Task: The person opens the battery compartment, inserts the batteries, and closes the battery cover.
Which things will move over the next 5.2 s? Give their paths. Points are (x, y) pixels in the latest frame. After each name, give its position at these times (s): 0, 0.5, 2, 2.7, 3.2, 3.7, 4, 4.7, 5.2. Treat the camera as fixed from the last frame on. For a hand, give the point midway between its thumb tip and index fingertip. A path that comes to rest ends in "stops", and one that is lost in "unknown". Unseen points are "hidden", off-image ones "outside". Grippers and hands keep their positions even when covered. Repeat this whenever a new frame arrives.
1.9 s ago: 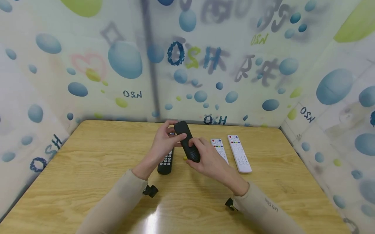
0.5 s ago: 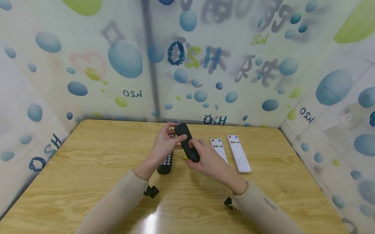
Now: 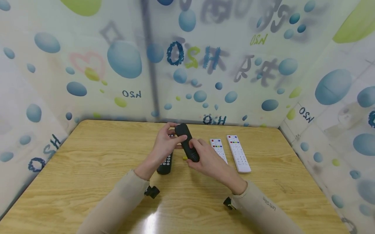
black remote control: (187, 142) (185, 140) (185, 139) (184, 141) (181, 139) (176, 139) (175, 138) (173, 141) (172, 142)
black battery cover: (193, 154) (192, 152) (193, 151) (194, 150) (194, 150) (197, 157) (196, 166) (197, 172) (200, 174)
left hand: (180, 130) (178, 128) (178, 127) (176, 127) (174, 126) (168, 126) (167, 125) (166, 128) (166, 129)
right hand: (185, 155) (183, 151) (184, 150) (185, 148) (187, 148) (189, 158) (188, 166) (189, 173) (192, 159)

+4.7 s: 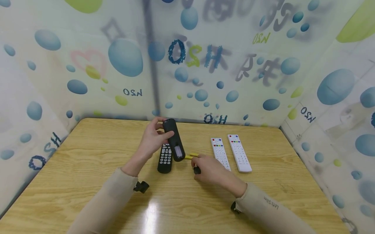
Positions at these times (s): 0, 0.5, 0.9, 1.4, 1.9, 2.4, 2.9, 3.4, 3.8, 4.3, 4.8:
yellow battery: (194, 155) (194, 155) (194, 155) (194, 155) (195, 153) (194, 149) (191, 147) (187, 151) (186, 150) (185, 147) (185, 145)
right hand: (190, 173) (193, 158) (193, 157) (193, 157) (195, 155) (193, 149) (190, 149) (186, 152) (185, 156) (183, 156) (183, 152)

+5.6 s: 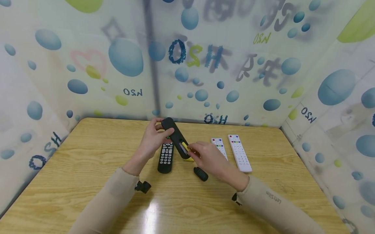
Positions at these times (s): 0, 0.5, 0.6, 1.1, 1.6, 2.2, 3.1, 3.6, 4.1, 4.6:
yellow battery: (185, 146) (186, 149) (186, 149) (187, 149) (181, 152) (179, 153) (180, 155) (182, 155) (183, 156) (186, 158)
yellow battery: (189, 160) (189, 160) (189, 160) (189, 160) (189, 160) (189, 159) (191, 157) (191, 152) (191, 151) (186, 154)
left hand: (166, 124) (169, 124) (169, 124) (171, 125) (170, 125) (169, 126) (170, 128) (171, 128) (173, 129) (174, 130)
right hand: (184, 152) (183, 148) (183, 148) (184, 146) (187, 147) (187, 161) (190, 156) (190, 151) (189, 150) (185, 153)

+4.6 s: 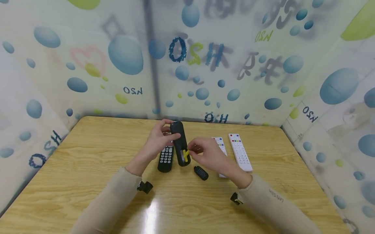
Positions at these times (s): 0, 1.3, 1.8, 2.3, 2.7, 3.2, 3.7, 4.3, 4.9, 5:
right hand: (185, 152) (184, 151) (185, 146) (185, 147) (184, 146) (183, 146) (183, 144) (192, 153) (193, 170) (193, 171)

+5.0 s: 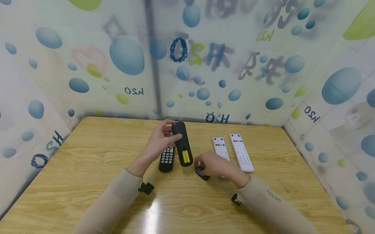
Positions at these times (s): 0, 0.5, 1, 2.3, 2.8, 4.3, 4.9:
black battery cover: (202, 173) (204, 174) (203, 172) (190, 161) stops
right hand: (194, 171) (196, 171) (197, 169) (187, 159) (187, 156) (189, 144) (189, 145)

